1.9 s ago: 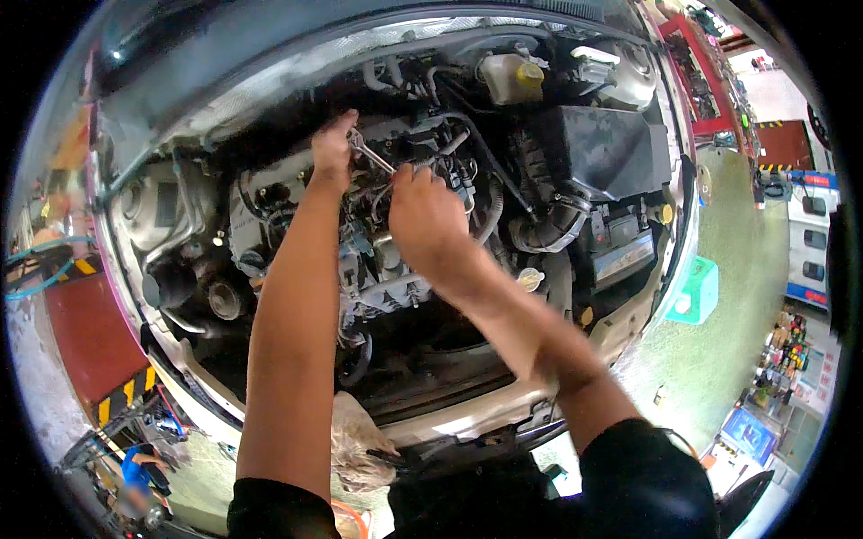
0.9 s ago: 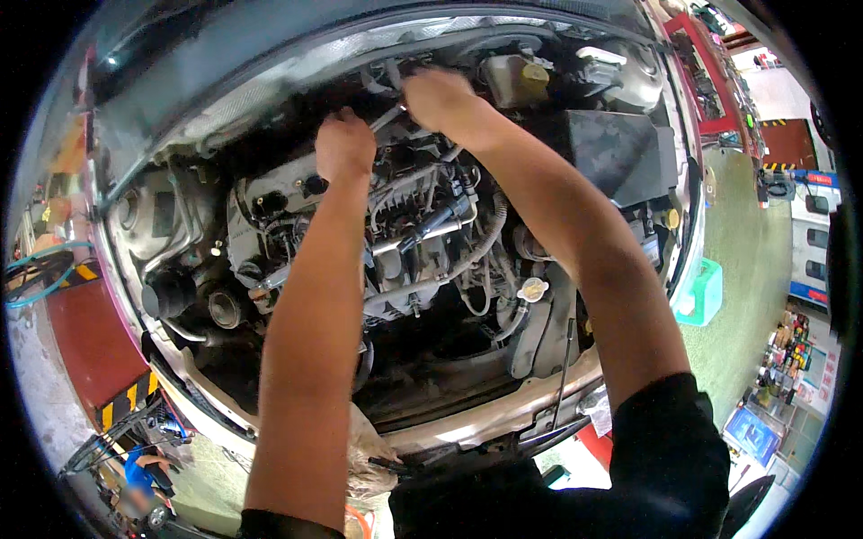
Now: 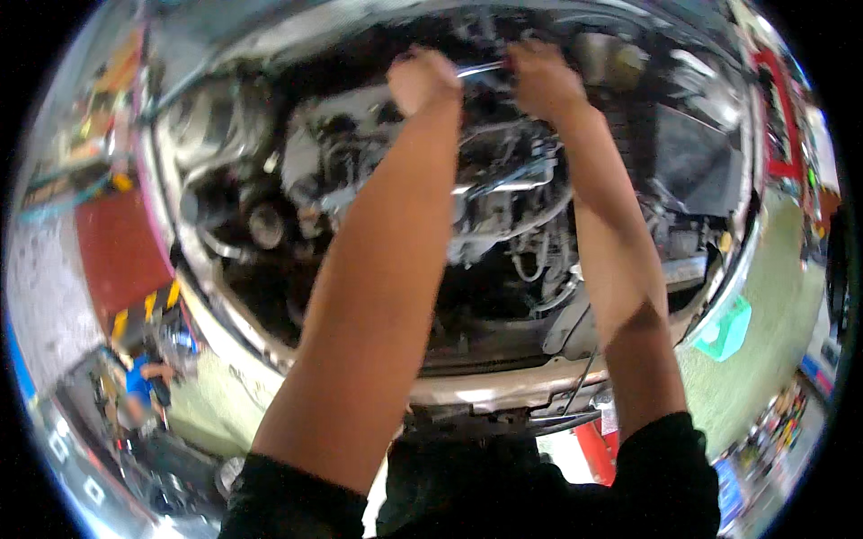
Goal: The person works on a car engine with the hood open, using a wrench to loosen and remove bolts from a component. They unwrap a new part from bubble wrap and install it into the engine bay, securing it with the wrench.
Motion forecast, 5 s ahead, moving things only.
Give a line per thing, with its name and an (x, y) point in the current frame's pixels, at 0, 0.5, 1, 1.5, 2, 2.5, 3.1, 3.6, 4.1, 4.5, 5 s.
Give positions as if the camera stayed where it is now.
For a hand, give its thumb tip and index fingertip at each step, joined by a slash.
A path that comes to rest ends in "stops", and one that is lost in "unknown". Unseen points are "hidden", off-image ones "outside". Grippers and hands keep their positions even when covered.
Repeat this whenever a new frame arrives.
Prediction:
red-handled ratchet wrench with socket extension: (491, 67) (492, 90) (506, 72) (518, 55) (525, 59) (522, 57) (494, 24) (439, 34) (426, 121) (458, 52) (491, 90)
left hand: (421, 54)/(419, 69) (440, 58)/(432, 61) (438, 43)/(426, 52) (436, 43)/(431, 56) (443, 42)/(445, 62) (442, 41)/(441, 51) (458, 13)/(460, 26) (372, 11)/(384, 16) (399, 57)/(405, 64) (434, 55)/(419, 54) (435, 74)/(431, 60)
right hand: (509, 78)/(510, 57) (526, 113)/(527, 84) unknown

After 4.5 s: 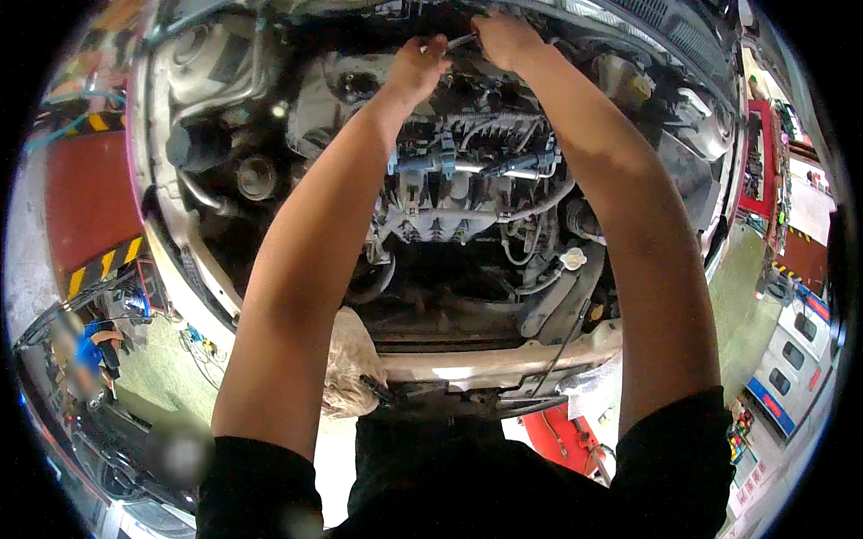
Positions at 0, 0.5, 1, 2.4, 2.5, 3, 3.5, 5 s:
red-handled ratchet wrench with socket extension: (467, 39) (494, 80) hidden (470, 26) (469, 39) (468, 67) (441, 53) hidden
left hand: (447, 38)/(426, 35) (437, 56)/(434, 42) (462, 29)/(452, 21) (414, 22)/(422, 41) (415, 16)/(420, 42) (420, 16)/(428, 41) (389, 25)/(400, 51) (376, 31)/(370, 37)
right hand: (485, 33)/(479, 26) (482, 114)/(484, 99) (482, 19)/(478, 9) (489, 31)/(480, 18) (493, 46)/(483, 27) (497, 83)/(495, 67) (463, 31)/(485, 24) (467, 24)/(475, 33)

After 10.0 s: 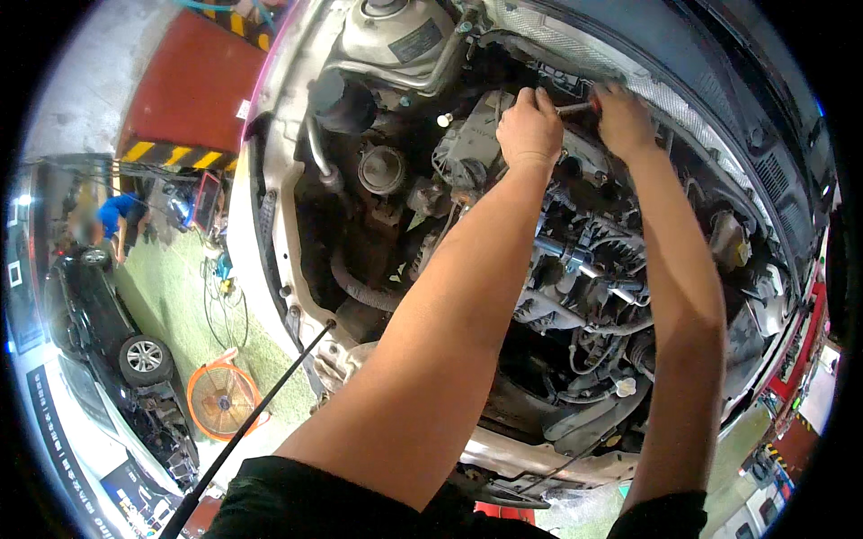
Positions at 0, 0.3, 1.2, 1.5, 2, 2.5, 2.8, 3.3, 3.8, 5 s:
red-handled ratchet wrench with socket extension: (578, 108) (569, 168) (591, 111) (589, 120) (594, 134) (602, 142) (601, 141) (572, 108) (603, 121) (569, 120)
left hand: (546, 91)/(541, 107) (544, 92)/(541, 108) (554, 92)/(549, 109) (544, 91)/(538, 105) (547, 86)/(539, 95) (551, 86)/(544, 94) (543, 84)/(537, 94) (536, 90)/(530, 103) (536, 84)/(521, 95) (537, 91)/(527, 99)
right hand: (614, 119)/(608, 97) (574, 218)/(594, 199) (617, 120)/(610, 105) (601, 129)/(608, 114) (609, 145)/(617, 132) (617, 162)/(625, 138) (615, 159)/(623, 136) (607, 120)/(599, 99) (601, 116)/(618, 107) (580, 134)/(583, 106)

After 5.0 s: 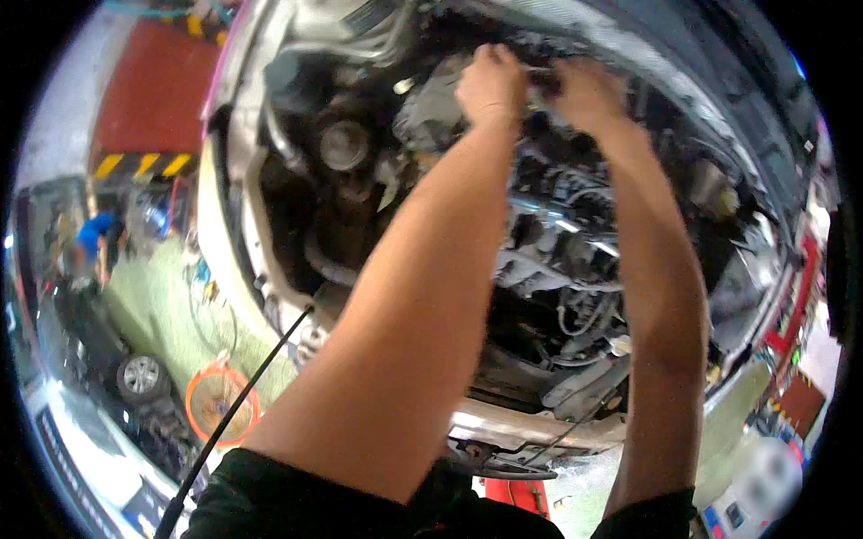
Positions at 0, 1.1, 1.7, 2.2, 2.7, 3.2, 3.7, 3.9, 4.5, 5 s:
red-handled ratchet wrench with socket extension: (542, 74) hidden (447, 473) (427, 443) (415, 443) (436, 455) (454, 474) hidden hidden hidden
clear bubble wrap bag: hidden (587, 464) (587, 464) (587, 464) (587, 464) (580, 456) (601, 477) (569, 504) (413, 536) outside
new black ignition coil: hidden hidden hidden hidden hidden hidden (600, 491) (566, 517) outside outside
left hand: (506, 46)/(497, 57) (389, 418)/(381, 398) (388, 468)/(387, 458) (380, 434)/(392, 429) (378, 433)/(392, 429) (419, 450)/(425, 447) (478, 472)/(480, 454) (500, 475)/(517, 474) outside outside

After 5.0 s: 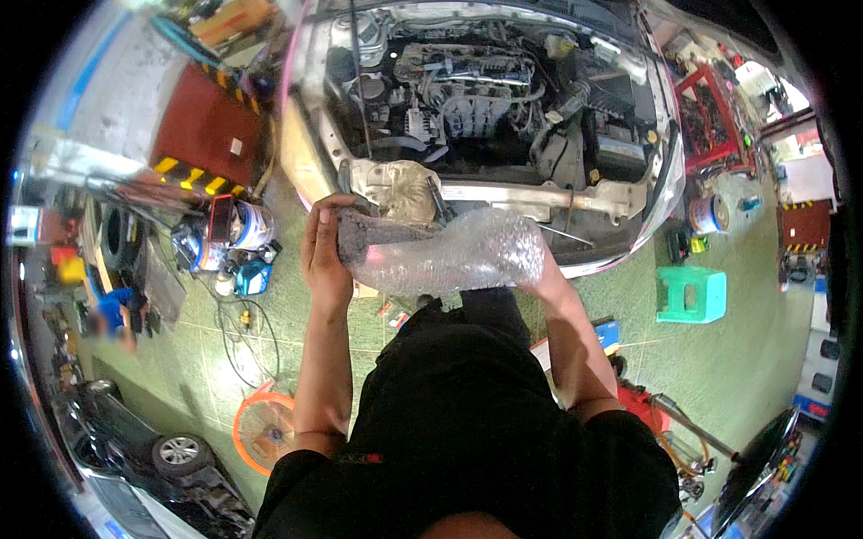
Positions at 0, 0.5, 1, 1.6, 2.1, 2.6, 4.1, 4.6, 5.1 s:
clear bubble wrap bag: (442, 252) (397, 248) (378, 257) (383, 266) (385, 261) (396, 281) (381, 304) (376, 280) (335, 397)
new black ignition coil: (431, 243) (385, 243) (372, 252) (377, 259) (381, 259) (392, 280) (379, 303) (385, 279) (413, 260)
left hand: (322, 210)/(349, 201) (271, 233)/(294, 219) (281, 238)/(308, 230) (283, 243)/(302, 234) (297, 249)/(314, 245) (319, 250)/(336, 253) (323, 264)/(335, 256) (319, 294)/(325, 290) (308, 418)/(308, 421)
right hand: (495, 266)/(487, 224) (458, 258)/(442, 238) (423, 275)/(402, 242) (396, 277)/(386, 234) (388, 272)/(405, 205) (400, 297)/(388, 263) (399, 311)/(386, 272) (403, 284)/(400, 269) (446, 246)/(414, 250)

